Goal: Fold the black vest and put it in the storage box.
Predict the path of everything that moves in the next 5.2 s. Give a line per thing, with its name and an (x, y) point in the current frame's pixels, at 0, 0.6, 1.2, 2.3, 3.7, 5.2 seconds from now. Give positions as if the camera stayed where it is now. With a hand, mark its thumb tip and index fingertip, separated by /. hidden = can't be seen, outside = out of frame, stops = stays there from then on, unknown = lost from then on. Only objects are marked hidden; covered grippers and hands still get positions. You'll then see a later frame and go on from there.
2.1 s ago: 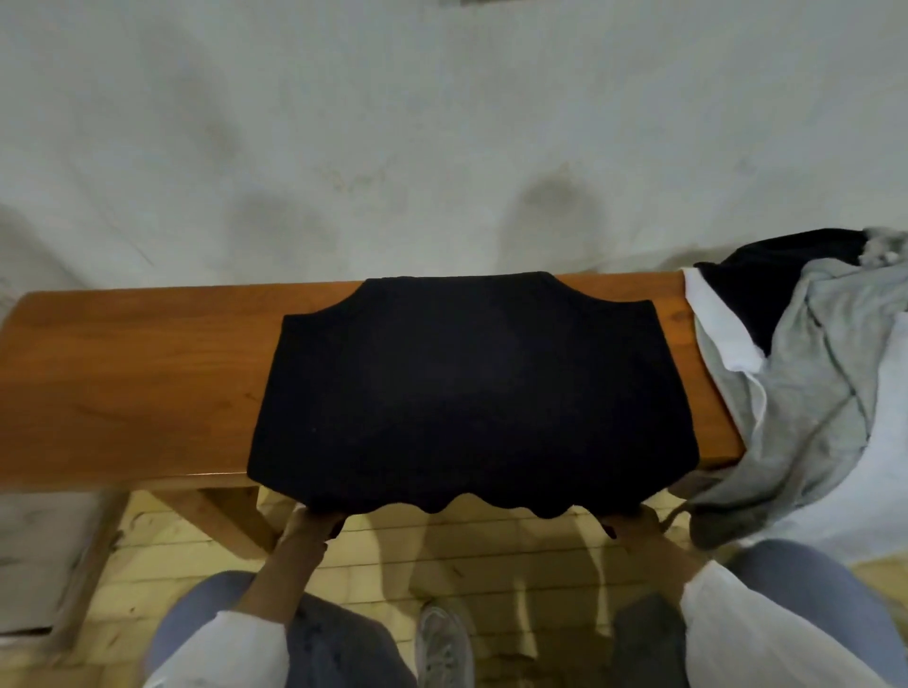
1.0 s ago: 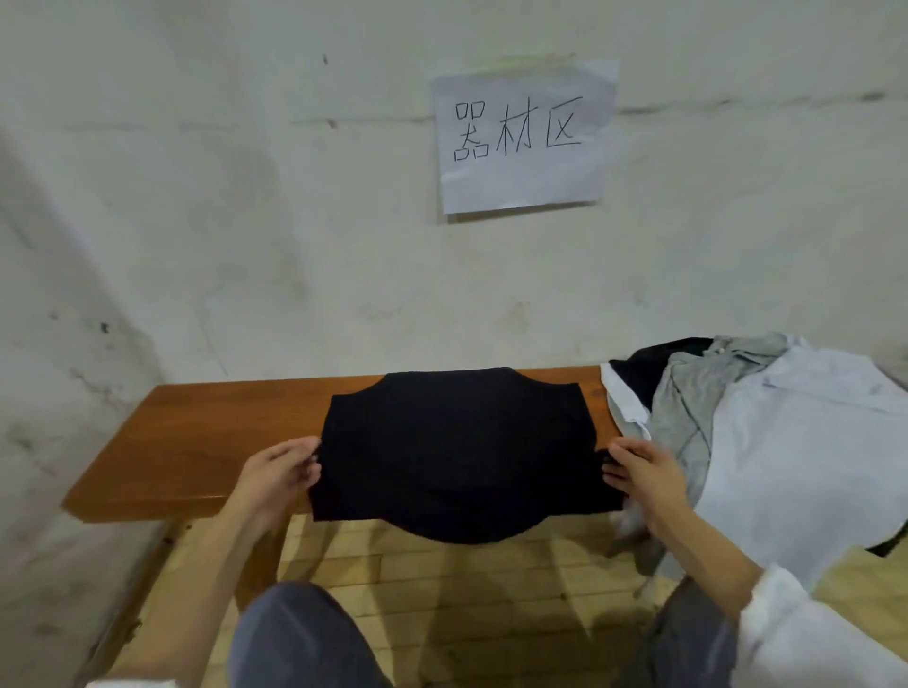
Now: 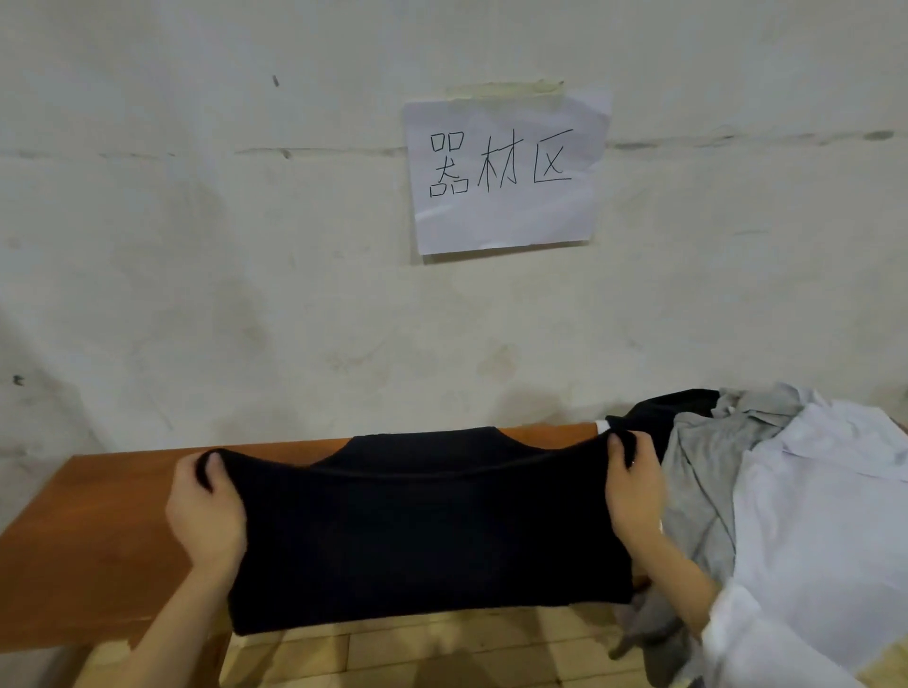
black vest: (433, 532) (436, 523) (436, 529) (409, 553) (412, 530) (463, 552)
left hand: (214, 458)/(218, 459) (336, 490)/(319, 467) (268, 604)/(228, 627) (143, 548)/(156, 545) (364, 502)/(350, 467) (450, 600)/(439, 516)
right hand: (617, 436)/(615, 434) (529, 487)/(542, 457) (537, 574)/(539, 590) (656, 505)/(626, 505) (465, 497)/(503, 465) (496, 603)/(509, 538)

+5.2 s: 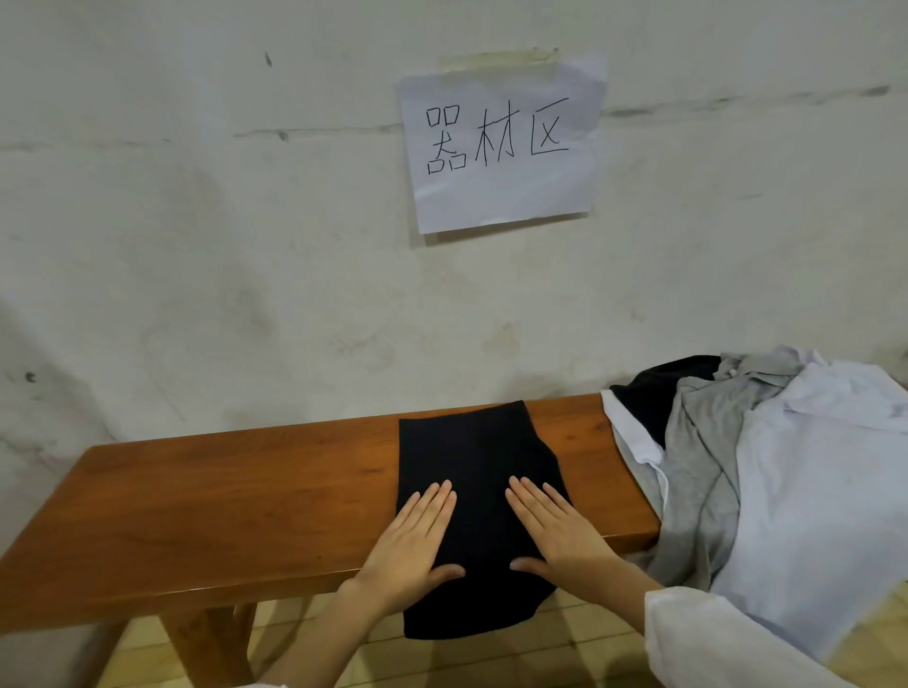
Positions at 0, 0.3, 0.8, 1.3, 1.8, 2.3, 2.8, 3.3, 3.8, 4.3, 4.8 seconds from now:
black vest: (478, 518) (478, 525) (482, 545) (468, 406) (472, 496) (476, 497) (478, 487) (478, 478) (477, 491) (473, 489) (781, 569)
left hand: (468, 562)/(453, 485) (457, 551)/(455, 498) (412, 471)/(431, 480) (409, 420)/(439, 406) (413, 511)/(426, 505) (403, 438)/(397, 438) (407, 433)/(413, 415) (483, 497)/(481, 457) (426, 499)/(410, 510) (409, 485)/(430, 460) (719, 503)/(759, 490)
right hand: (512, 564)/(522, 504) (513, 548)/(511, 512) (529, 465)/(516, 461) (529, 423)/(502, 401) (521, 486)/(519, 481) (514, 422)/(519, 422) (524, 408)/(532, 403) (479, 490)/(497, 482) (537, 484)/(554, 504) (543, 487)/(518, 463) (851, 570)/(827, 508)

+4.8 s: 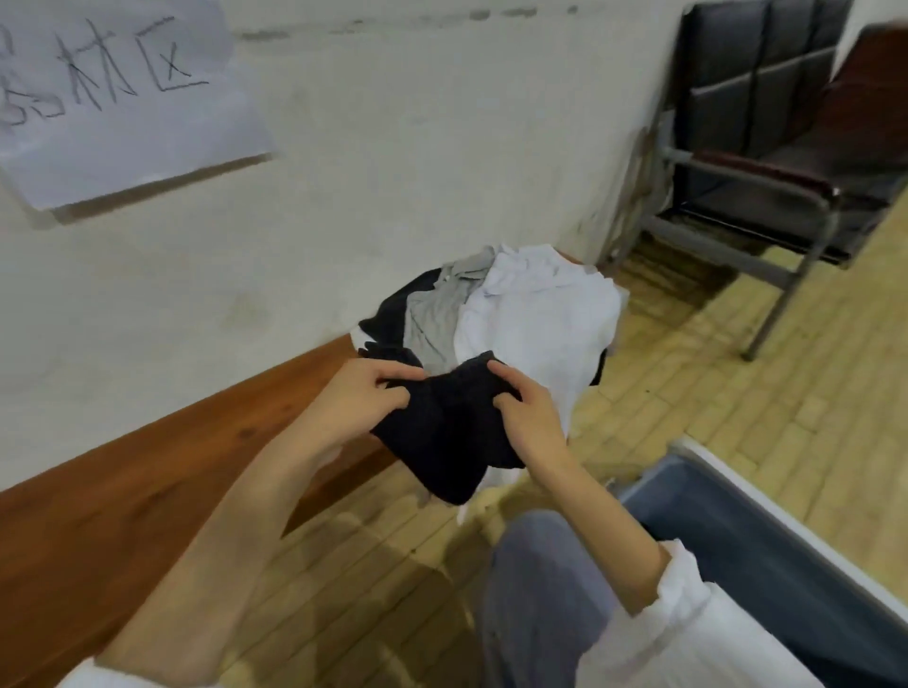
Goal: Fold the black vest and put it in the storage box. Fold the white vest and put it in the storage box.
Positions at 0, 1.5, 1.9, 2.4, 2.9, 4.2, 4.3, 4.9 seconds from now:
black vest: (447, 418) (665, 579) (663, 587) (669, 563) (669, 563) hidden hidden hidden
white vest: (539, 326) (539, 326) (539, 326) (539, 326) (539, 326) (460, 360) (421, 386) (219, 512)
left hand: (404, 388)/(432, 365) (625, 576)/(631, 556) (622, 593)/(621, 570) (673, 540)/(664, 544) (601, 416)/(604, 423) (341, 327)/(353, 319) (272, 373)/(282, 360) (101, 538)/(82, 525)
right hand: (503, 396)/(487, 358) (675, 623)/(692, 608) (684, 663)/(698, 637) (687, 566)/(687, 553) (613, 439)/(607, 430) (405, 358)/(428, 356) (364, 384)/(390, 362) (194, 477)/(234, 447)

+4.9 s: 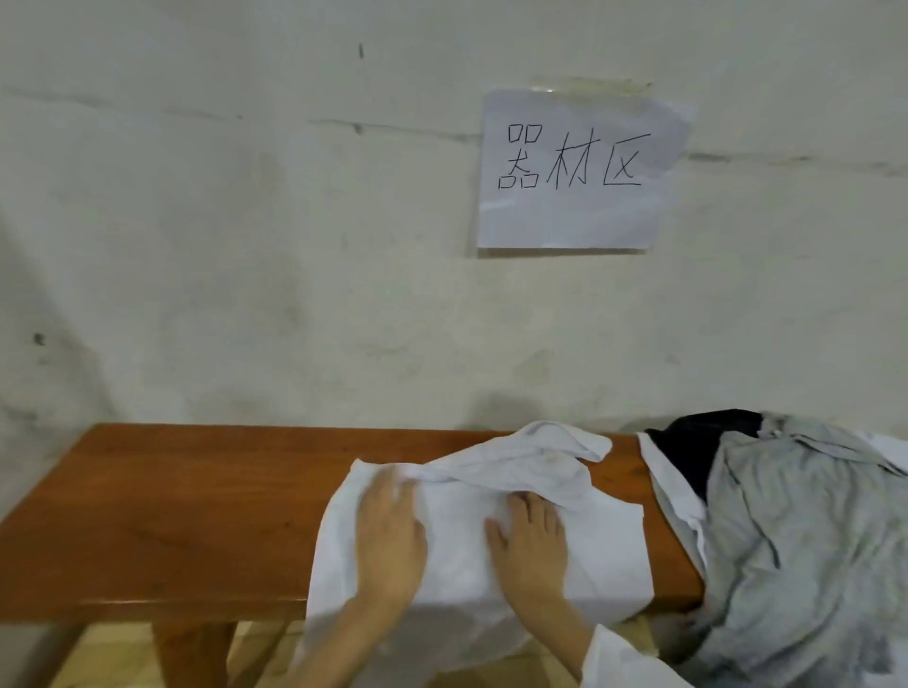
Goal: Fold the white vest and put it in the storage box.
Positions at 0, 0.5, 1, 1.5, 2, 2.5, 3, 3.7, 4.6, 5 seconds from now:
white vest: (475, 546) (482, 537) (479, 545) (480, 547) (481, 561) (472, 544) (472, 551) (498, 561) (484, 523) (483, 532)
left hand: (403, 514)/(394, 493) (461, 469)/(450, 462) (437, 490)/(404, 459) (410, 507)/(367, 471) (445, 651)/(440, 667) (354, 674)/(339, 642) (346, 670)/(342, 678) (348, 581)/(349, 545) (328, 424)/(327, 436) (419, 490)/(395, 453)
right hand: (487, 508)/(511, 495) (502, 459)/(514, 428) (517, 489)/(540, 460) (562, 527)/(585, 485) (534, 657)/(534, 675) (580, 659)/(589, 647) (599, 675)/outside (668, 598)/(655, 558) (645, 442)/(643, 459) (563, 515)/(576, 474)

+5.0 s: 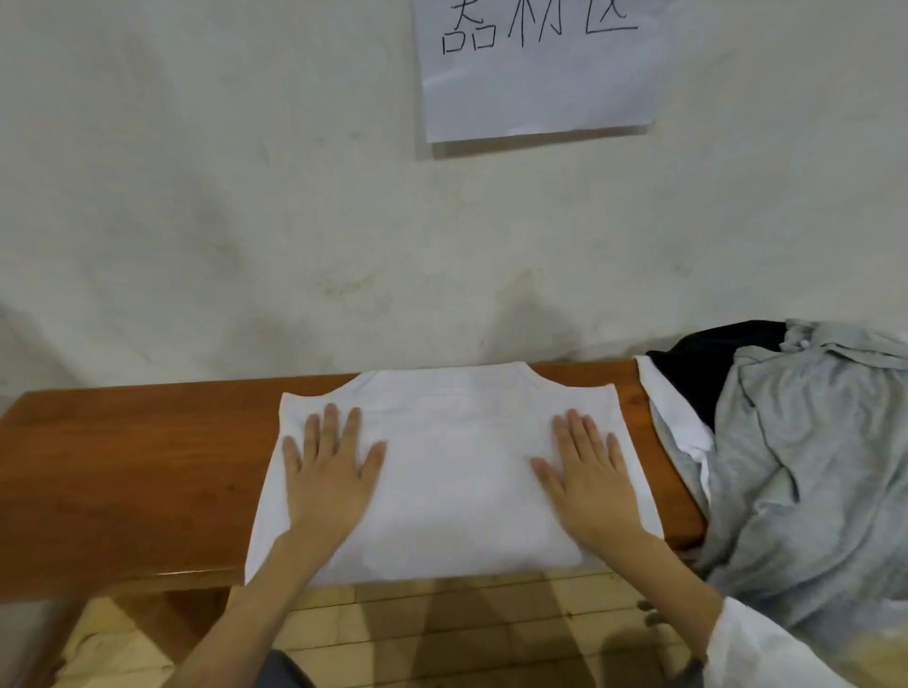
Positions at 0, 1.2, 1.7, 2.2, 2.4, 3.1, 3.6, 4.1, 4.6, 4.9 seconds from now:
white vest: (457, 479) (458, 490) (457, 512) (469, 574) (461, 558) (440, 457) (454, 474) (450, 481) (475, 488) (472, 500)
left hand: (378, 442)/(353, 402) (290, 565)/(307, 577) (183, 544)/(190, 568) (158, 589)/(181, 579) (173, 559)/(202, 546) (395, 399)/(385, 385) (435, 458)/(412, 431) (442, 476)/(421, 457) (468, 489)/(459, 434) (457, 532)/(432, 453)
right hand: (542, 458)/(562, 409) (591, 537)/(581, 548) (722, 518)/(690, 504) (779, 547)/(733, 547) (744, 514)/(707, 525) (492, 399)/(521, 379) (509, 424)/(530, 387) (469, 464)/(497, 469) (498, 508)/(493, 441) (507, 522)/(522, 440)

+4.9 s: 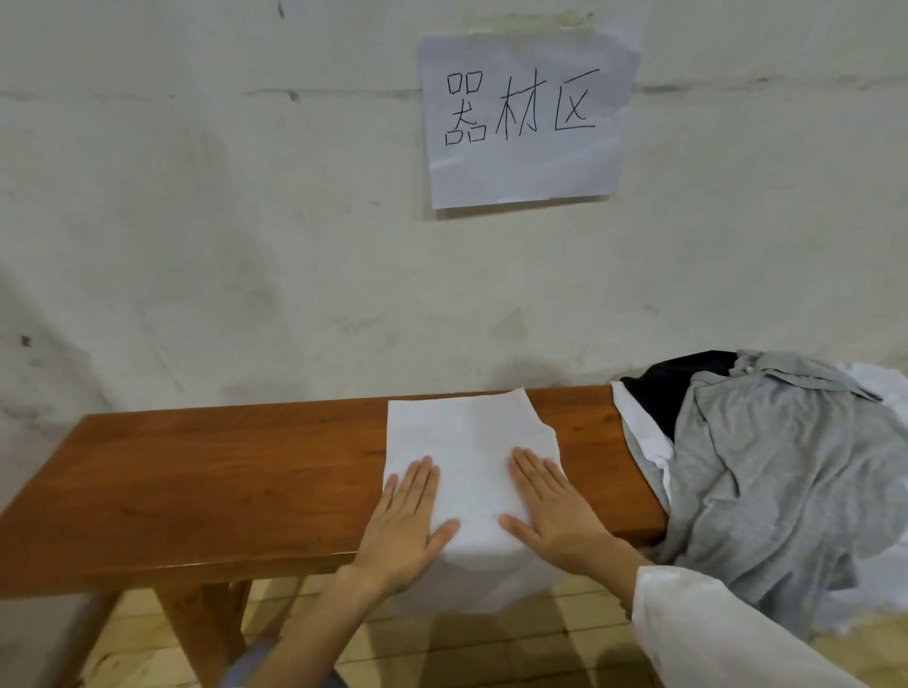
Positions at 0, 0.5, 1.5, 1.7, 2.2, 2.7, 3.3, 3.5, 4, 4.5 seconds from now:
white vest: (471, 499) (478, 510) (486, 369) (488, 341) (472, 474) (470, 481) (473, 465) stops
left hand: (460, 521)/(437, 459) (428, 608)/(429, 530) (415, 314)/(433, 304) (404, 356)/(427, 349) (420, 533)/(437, 516) (385, 424)/(379, 419) (393, 396)/(389, 379) (397, 412)/(386, 382) (478, 461)/(459, 426) (414, 485)/(390, 487)
right hand: (501, 513)/(512, 449) (518, 559)/(523, 467) (570, 312)/(550, 306) (564, 353)/(542, 335) (542, 512)/(522, 492) (517, 413)/(528, 400) (534, 393)/(539, 386) (522, 405)/(538, 387) (486, 457)/(496, 422) (545, 468)/(574, 466)

